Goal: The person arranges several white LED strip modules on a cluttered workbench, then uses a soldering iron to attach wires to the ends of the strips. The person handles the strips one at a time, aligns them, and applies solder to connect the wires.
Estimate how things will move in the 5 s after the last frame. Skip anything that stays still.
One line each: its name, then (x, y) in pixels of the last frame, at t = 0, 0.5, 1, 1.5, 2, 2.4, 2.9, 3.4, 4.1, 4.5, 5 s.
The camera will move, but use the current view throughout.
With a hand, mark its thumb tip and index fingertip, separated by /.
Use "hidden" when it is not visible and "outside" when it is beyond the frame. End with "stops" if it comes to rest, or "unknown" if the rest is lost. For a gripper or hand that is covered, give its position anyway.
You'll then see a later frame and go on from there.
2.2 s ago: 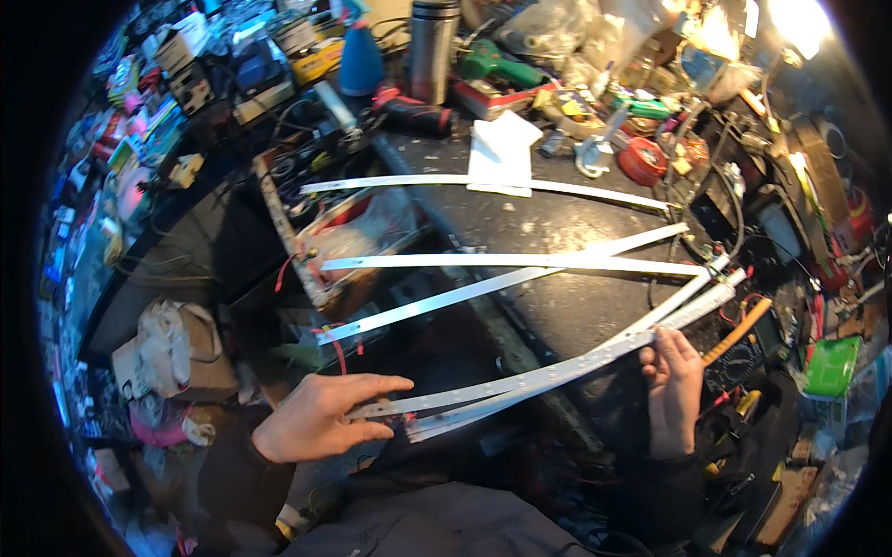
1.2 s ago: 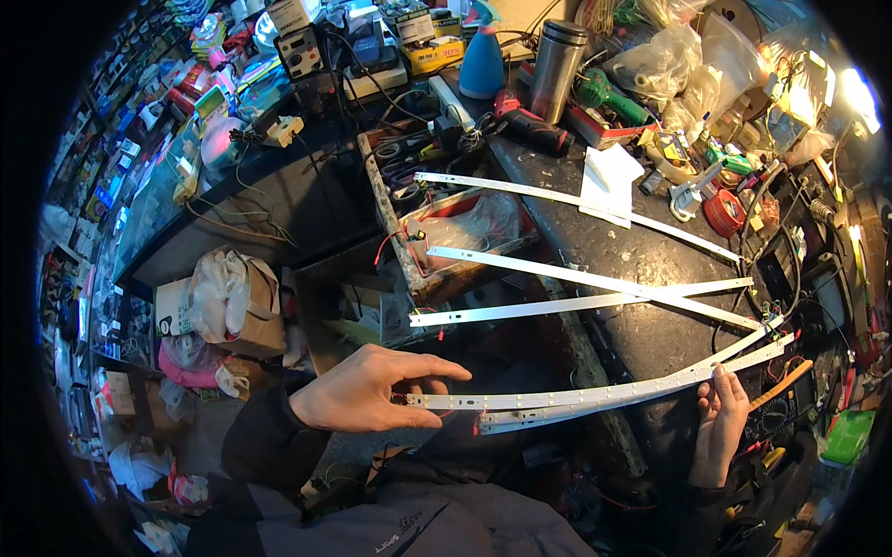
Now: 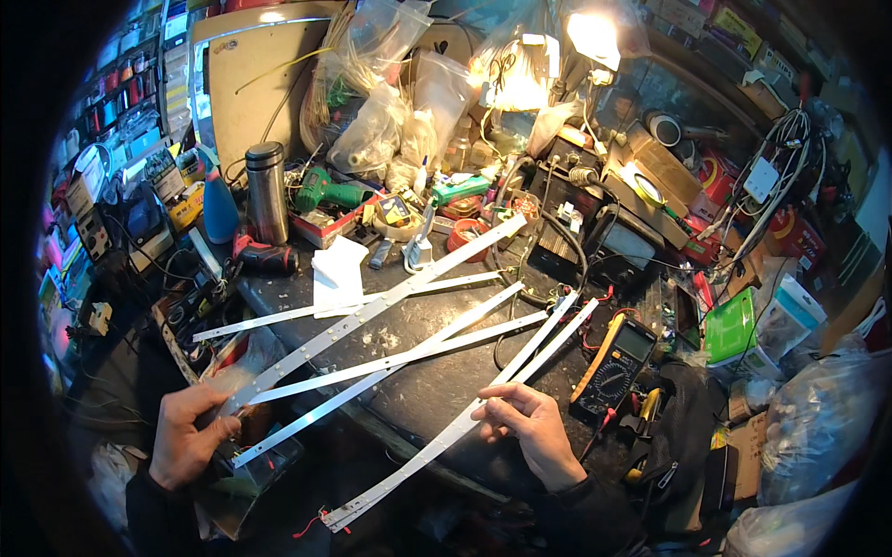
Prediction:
white LED strip: (374, 308) (363, 291) (327, 307) stops
white LED strip with red wire: (390, 361) (390, 361) (379, 366) (371, 347) stops
white LED strip: hidden hidden hidden hidden (423, 412) (407, 431) (415, 426) (429, 421) (424, 436) stops
left hand: (239, 422)/(235, 400) (264, 331)/(265, 307) (293, 402)/(298, 379) (268, 452)/(271, 442) (300, 492)/(298, 466) (286, 514)/(284, 495) (289, 510)/(290, 493) (295, 508)/(298, 485) (280, 529)/(283, 489) (267, 533)/(269, 486) (275, 520)/(275, 479)
right hand: (490, 403)/(480, 394) (492, 404)/(484, 399) (490, 406)/(480, 402) (484, 410)/(470, 399) (491, 401)/(476, 389) (485, 409)/(474, 388) (485, 410)/(473, 390) (489, 404)/(478, 391) (506, 376)/(503, 385) (511, 371)/(509, 382) (504, 378)/(498, 387)

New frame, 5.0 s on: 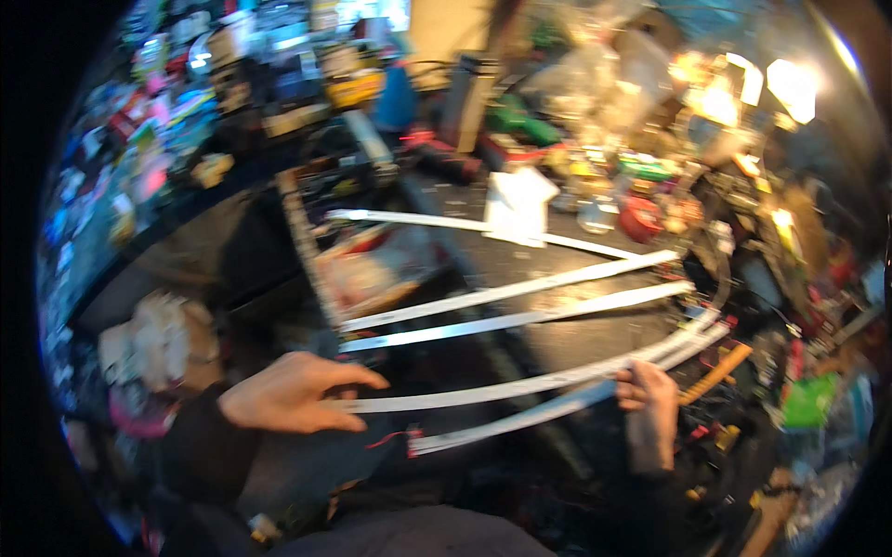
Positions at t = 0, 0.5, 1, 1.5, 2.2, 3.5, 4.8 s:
white LED strip with red wire: (523, 319) (523, 319) (523, 319) (523, 319) (530, 336) (543, 376) (541, 385)
white LED strip: (537, 384) (546, 309) (537, 233) (523, 244) stops
left hand: (363, 429)/(383, 386) (403, 340)/(410, 319) (422, 266)/(429, 248) (440, 336)/(441, 316) (448, 358)/(464, 341) (431, 415)/(450, 406) (373, 407)/(409, 402)
right hand: (640, 361)/(630, 368) (628, 368)/(619, 349) (621, 373)/(609, 357) (621, 375)/(609, 362) (615, 376)/(602, 363) (604, 385)/(592, 360) (627, 373)/(625, 349)

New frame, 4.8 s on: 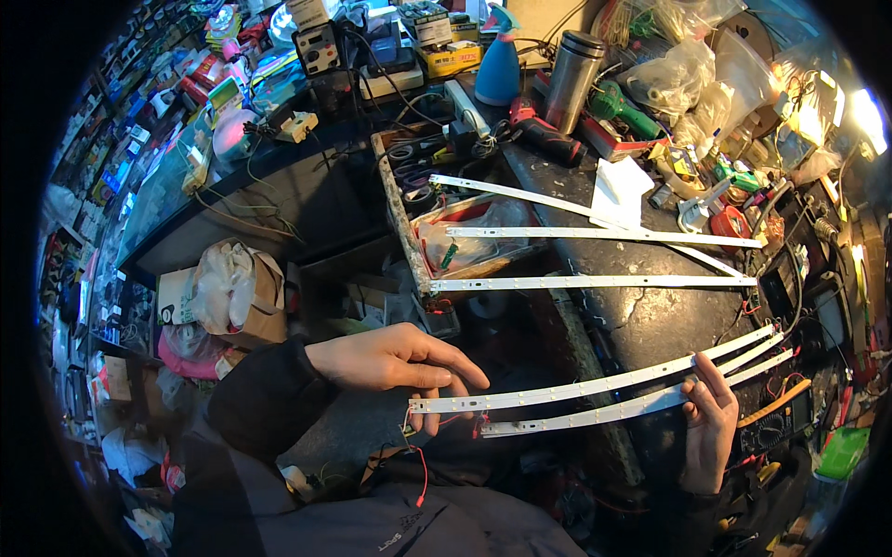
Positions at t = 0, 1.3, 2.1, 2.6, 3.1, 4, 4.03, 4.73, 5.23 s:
white LED strip with red wire: (613, 382) (612, 229) stops
pair of white LED strips: (655, 401) (666, 395) (687, 349) (679, 373) (647, 427) (632, 429) (631, 429) (633, 423) (642, 410)
left hand: (449, 379)/(485, 379) (544, 304)/(553, 285) (539, 398)/(546, 396) (559, 449)/(569, 440) (577, 447)/(582, 457) (580, 446)/(584, 451) (580, 447)/(584, 452) (576, 441)/(576, 448) (564, 433)/(567, 441)
right hand: (698, 383)/(699, 358) (724, 384)/(721, 375) (748, 409)/(752, 398) (711, 382)/(691, 368) (702, 380)/(688, 374) (705, 379)/(690, 382) (704, 379)/(690, 383) (698, 381)/(681, 388) (686, 389)/(676, 379)

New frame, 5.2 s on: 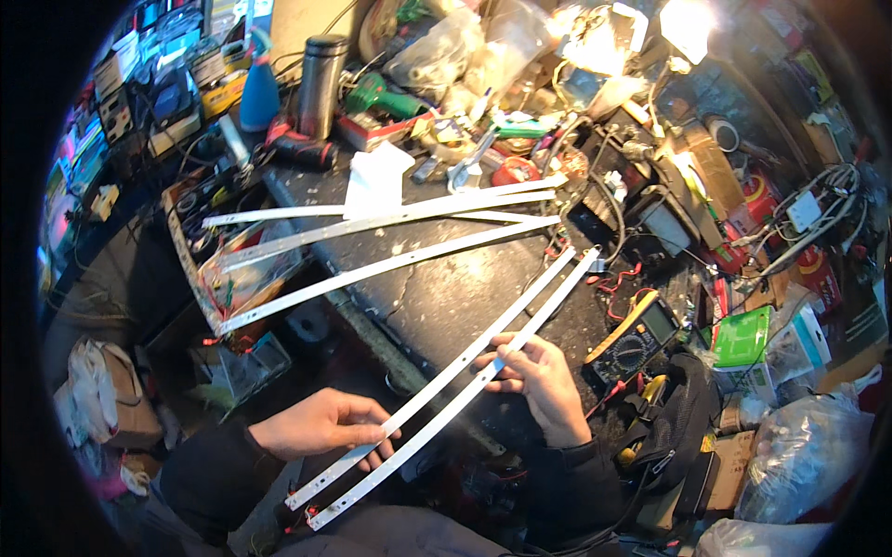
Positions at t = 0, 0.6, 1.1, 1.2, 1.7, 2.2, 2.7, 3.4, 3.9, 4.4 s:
pair of white LED strips: (460, 383) (475, 364) (494, 351) (494, 352) (499, 345) (502, 343) (498, 346) (508, 347) (81, 268) (179, 420)
left hand: (384, 431)/(397, 437) (381, 437)/(398, 435) (376, 443)/(393, 434) (376, 443)/(392, 433) (373, 447)/(389, 439) (375, 453)/(393, 444) (381, 457)/(396, 449) (416, 440)/(439, 425) (98, 395)/(112, 371) (170, 465)/(173, 464)
right hand: (503, 347)/(492, 341) (499, 347)/(491, 338) (499, 348)/(488, 338) (500, 348)/(488, 339) (495, 352)/(481, 339) (498, 353)/(482, 341) (493, 354)/(479, 341) (493, 363)/(483, 361) (489, 372)/(484, 354) (488, 365)/(487, 348)

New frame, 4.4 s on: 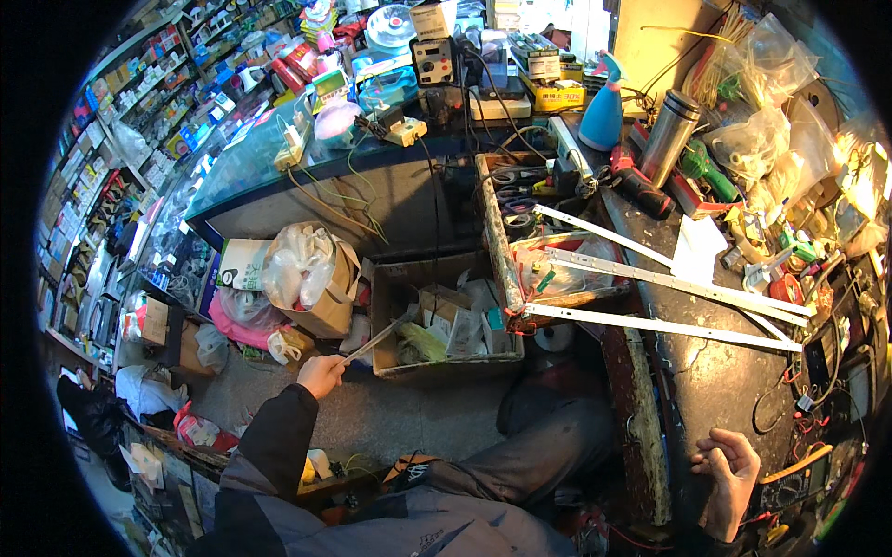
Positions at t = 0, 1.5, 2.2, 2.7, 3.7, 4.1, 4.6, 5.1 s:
white LED strip with red wire: (676, 329) (676, 329) (648, 352) (677, 344) (681, 356) (681, 333) (715, 348) (738, 346)
pair of white LED strips: (376, 338) (456, 285) stops
black soldering iron: hidden hidden hidden hidden (847, 382) (786, 484) (780, 500) (782, 501)
left hand: (342, 365)/(344, 366) (603, 345)/(618, 321) (568, 319)/(593, 303) (660, 287)/(690, 289) (703, 378)/(718, 383) (705, 395)/(730, 405) (726, 429)/(739, 431) (735, 361)/(744, 375)
right hand: (712, 447)/(715, 434) (732, 437)/(721, 451) (763, 431)/(759, 424) (861, 323)/(859, 323) (849, 427)/(849, 393) (792, 506)/(803, 483) (797, 508)/(793, 501) (804, 512)/(794, 496)

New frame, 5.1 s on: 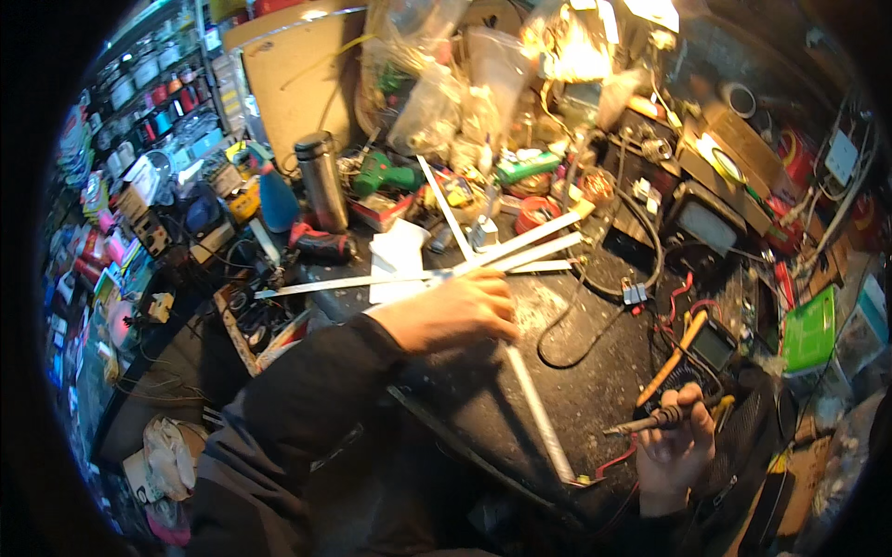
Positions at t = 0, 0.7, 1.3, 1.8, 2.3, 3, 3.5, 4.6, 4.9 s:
white LED strip with red wire: (495, 313) (445, 332) (455, 344) (445, 343) (455, 349) stops
black soldering iron: (666, 416) (599, 439) (570, 451) (567, 451) (559, 453) stops
left hand: (491, 333)/(515, 336) (441, 465)/(440, 452) (481, 486)/(485, 463) (463, 474)/(454, 446) (474, 490)/(474, 448) stops
right hand: (713, 406)/(683, 399) (608, 437)/(621, 419) (563, 456)/(571, 439) (565, 454)/(573, 438) (552, 460)/(560, 441) stops

